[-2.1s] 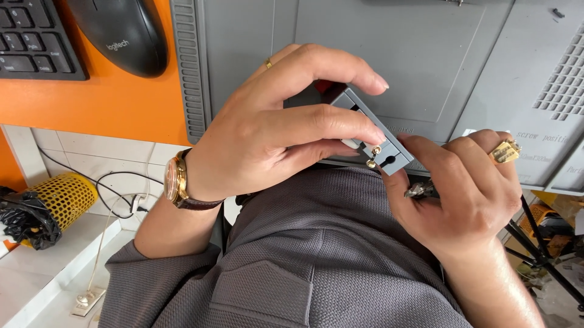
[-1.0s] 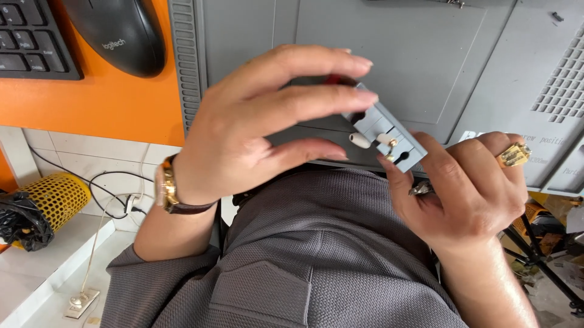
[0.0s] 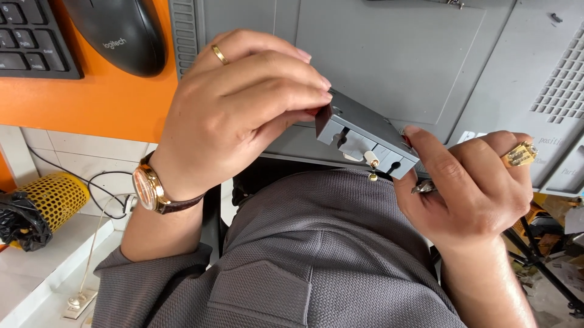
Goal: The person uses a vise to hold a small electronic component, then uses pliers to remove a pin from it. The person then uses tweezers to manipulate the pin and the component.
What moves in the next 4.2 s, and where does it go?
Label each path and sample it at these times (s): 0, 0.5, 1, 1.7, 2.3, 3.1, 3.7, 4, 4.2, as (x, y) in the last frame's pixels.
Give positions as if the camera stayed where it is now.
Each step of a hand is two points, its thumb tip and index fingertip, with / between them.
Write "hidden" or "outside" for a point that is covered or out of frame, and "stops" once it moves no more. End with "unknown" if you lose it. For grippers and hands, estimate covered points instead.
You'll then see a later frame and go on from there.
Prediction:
gray metal vise block with red buttons: (367, 134) (366, 136) (377, 149) (374, 144) (377, 148) (391, 162) stops
small white earbud with gold tip: (363, 157) (362, 154) (379, 163) (353, 164) (358, 172) (364, 174) stops
black-handled cutting pliers: (425, 187) (426, 184) (426, 186) (425, 186) (372, 56) (329, 58) (327, 66) (325, 68) (332, 68)
left hand: (321, 95)/(322, 99) (302, 87)/(331, 88) (317, 138)/(338, 83) (357, 155)/(357, 150) (371, 168)/(367, 164) (376, 175)/(363, 178) (380, 173)/(368, 177) (381, 175)/(363, 180) (381, 177)/(359, 177)
right hand: (434, 171)/(413, 131) (433, 167)/(413, 129) (426, 167)/(415, 133) (428, 165)/(412, 140) (319, 103)/(390, 112) (325, 93)/(364, 81) (323, 112)/(370, 96) (325, 110)/(375, 99) (328, 105)/(374, 106)

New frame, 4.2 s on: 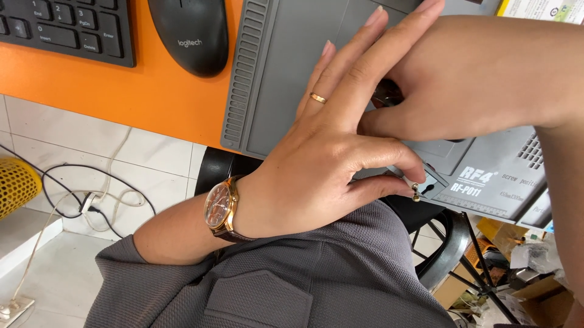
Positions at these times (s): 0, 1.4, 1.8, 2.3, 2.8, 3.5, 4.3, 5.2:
gray metal vise block with red buttons: (430, 178) (374, 112) (288, 74) (303, 81) stops
small white earbud with gold tip: (412, 186) (253, 176) (273, 257) (357, 248) (428, 300) outside (430, 303) (416, 251)
black-handled cutting pliers: (387, 93) (461, 132) (359, 84) (464, 179) (524, 327) outside (439, 297) (425, 249)
left hand: (421, 190)/(408, 187) (256, 184)/(264, 149) (274, 262)/(310, 238) (360, 243)/(373, 243) (422, 292)/(448, 299) outside (426, 305)/(436, 306) (409, 254)/(419, 250)
right hand: (377, 124)/(420, 129) (418, 122)/(424, 114) (331, 77)/(337, 98) (447, 172)/(437, 132) (482, 271)/(494, 279) (451, 288)/(481, 315) (431, 261)/(470, 298) (415, 231)/(433, 254)

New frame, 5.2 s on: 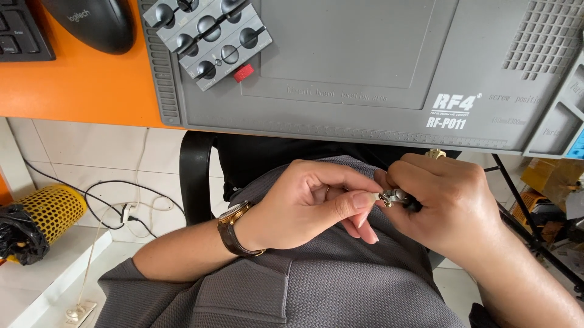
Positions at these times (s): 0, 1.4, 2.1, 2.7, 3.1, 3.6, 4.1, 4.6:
small white earbud with gold tip: (378, 197) (382, 220) (392, 256) (393, 243) (390, 236) (385, 235) (381, 237) (377, 236)
black-handled cutting pliers: (400, 197) (407, 217) (414, 248) (412, 236) (411, 230) (436, 220) (431, 209) (435, 190)
left hand: (368, 201)/(383, 196) (376, 221)/(388, 224) (381, 251)/(398, 252) (385, 244)/(398, 239) (386, 238)/(396, 234) (382, 233)/(396, 231) (379, 236)/(386, 226) (377, 239)/(383, 223)
right hand: (386, 178)/(410, 200) (390, 175)/(417, 207) (402, 192)/(433, 221) (392, 183)/(416, 210) (395, 178)/(419, 205) (411, 171)/(428, 200) (408, 170)/(422, 194) (407, 157)/(418, 170)

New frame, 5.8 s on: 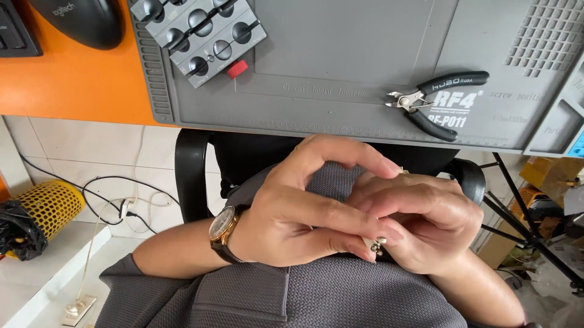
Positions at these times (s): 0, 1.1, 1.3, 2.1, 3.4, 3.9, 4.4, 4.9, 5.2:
small white earbud with gold tip: (375, 245) (381, 275) (380, 280) hidden (373, 219) (375, 222) (378, 224) (380, 226) (382, 228)
left hand: (368, 248)/(382, 232) (378, 270)/(399, 266) (369, 274)/(401, 266) unknown
right hand: (385, 225)/(367, 216) (381, 252)/(373, 252) (378, 252)/(365, 244) (372, 244)/(369, 245) (383, 220)/(383, 217) (386, 225)/(389, 222) (389, 227)/(390, 225) (390, 229)/(391, 228) (391, 232)/(392, 229)

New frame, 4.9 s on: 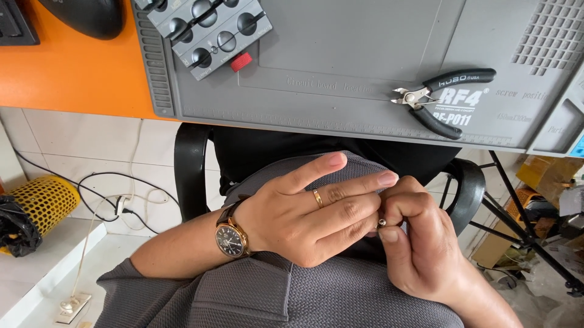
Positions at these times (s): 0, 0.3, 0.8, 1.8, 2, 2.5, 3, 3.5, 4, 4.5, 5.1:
small white earbud with gold tip: (381, 222) (383, 224) (382, 224) (374, 243) (374, 244) (374, 240) (375, 234) (370, 232) (366, 223) (368, 225) (371, 227)
left hand: (371, 223)/(374, 213) (371, 224)/(379, 212) (370, 221)/(388, 207) (372, 237)/(380, 233) (373, 235)/(382, 232) (372, 235)/(383, 229) (373, 241)/(380, 227) (370, 236)/(380, 227) (356, 220)/(375, 221) (368, 231)/(372, 224) (370, 231)/(383, 220)
right hand: (391, 225)/(392, 224) (392, 229)/(393, 226) (406, 247)/(408, 243) (412, 242)/(407, 236) (412, 242)/(408, 237) (413, 236)/(407, 234) (413, 233)/(408, 231) (412, 233)/(407, 231) (410, 232)/(406, 230) (409, 229)/(405, 226) (404, 224)/(404, 217)

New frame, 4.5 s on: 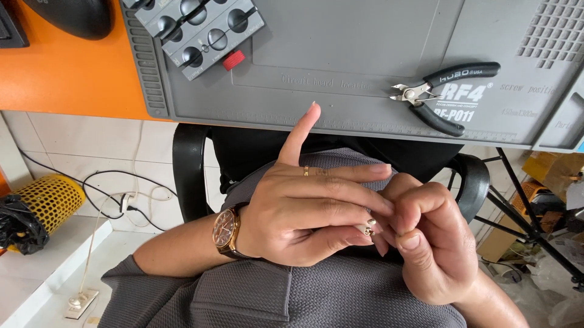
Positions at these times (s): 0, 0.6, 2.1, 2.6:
small white earbud with gold tip: (365, 229) (368, 230) (368, 220) (364, 214)
left hand: (365, 235)/(369, 227) (367, 235)/(381, 223) (368, 226)/(386, 215) (364, 215)/(384, 203)
right hand: (408, 232)/(404, 228) (404, 226)/(403, 218) (409, 202)/(411, 199) (406, 198)/(407, 193)

